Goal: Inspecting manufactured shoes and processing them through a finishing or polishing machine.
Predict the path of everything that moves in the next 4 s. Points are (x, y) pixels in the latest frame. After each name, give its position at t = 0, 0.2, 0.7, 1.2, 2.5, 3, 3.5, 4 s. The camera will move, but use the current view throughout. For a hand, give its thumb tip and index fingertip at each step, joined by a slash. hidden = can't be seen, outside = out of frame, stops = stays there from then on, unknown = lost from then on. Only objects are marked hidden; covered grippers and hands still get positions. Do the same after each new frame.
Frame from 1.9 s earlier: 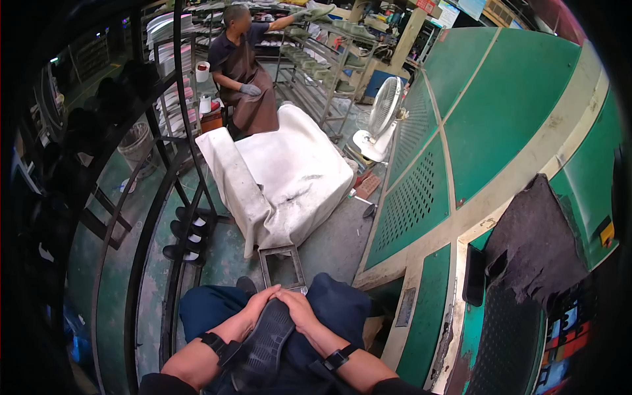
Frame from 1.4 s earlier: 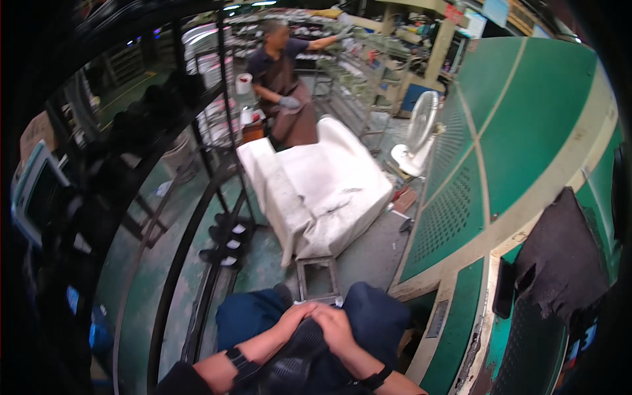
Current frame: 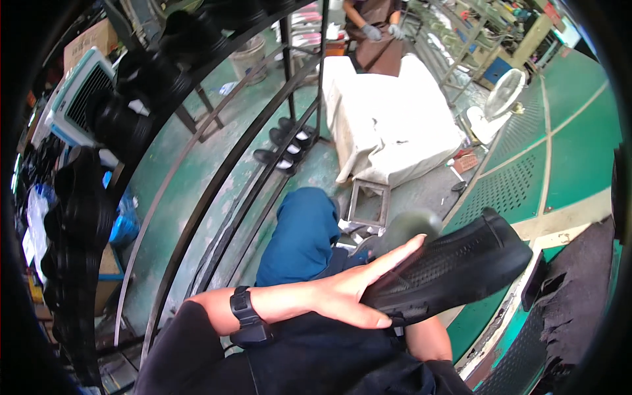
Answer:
black leather shoe: (449, 270) (428, 266) (257, 206) (270, 234) (263, 172) stops
gray-green shoe last: (407, 235) (433, 133) (376, 25) stops
left hand: (383, 326)/(411, 243) (345, 315)/(376, 222) (254, 211)/(259, 200) (274, 228)/(269, 226) (248, 154)/(249, 122) (243, 163)/(245, 134) (227, 159)/(235, 128) (224, 158)/(236, 128)
right hand: (419, 232)/(407, 227) (453, 186)/(437, 181) (287, 194)/(280, 181) (448, 186)/(434, 186) (440, 187)/(434, 181) (403, 197)/(392, 196) (559, 232)/(548, 222) (494, 249)/(493, 242)

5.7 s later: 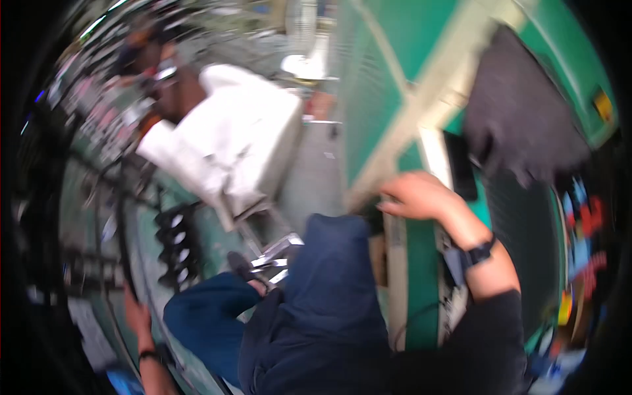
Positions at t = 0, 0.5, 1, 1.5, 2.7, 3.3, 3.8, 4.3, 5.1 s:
left hand: (140, 306)/(126, 284) (144, 304)/(128, 281) (144, 298)/(127, 281) (142, 289)/(137, 293) (142, 290)/(136, 290) stops
right hand: (386, 209)/(381, 196) (398, 211)/(384, 199) (396, 211)/(382, 200) (395, 212)/(382, 201) (391, 211)/(379, 202) (389, 215)/(377, 204) stops

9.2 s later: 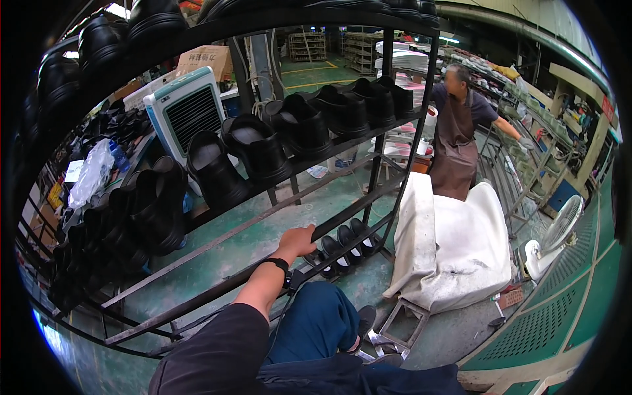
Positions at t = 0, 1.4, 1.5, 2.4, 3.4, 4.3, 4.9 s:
left hand: (312, 245)/(310, 233) (301, 233)/(305, 215) (300, 232)/(303, 215) (303, 235)/(303, 218) (304, 235)/(305, 217) (302, 233)/(306, 216) (300, 229)/(303, 213)
right hand: outside/(483, 394) outside outside (529, 391)/(543, 377) unknown

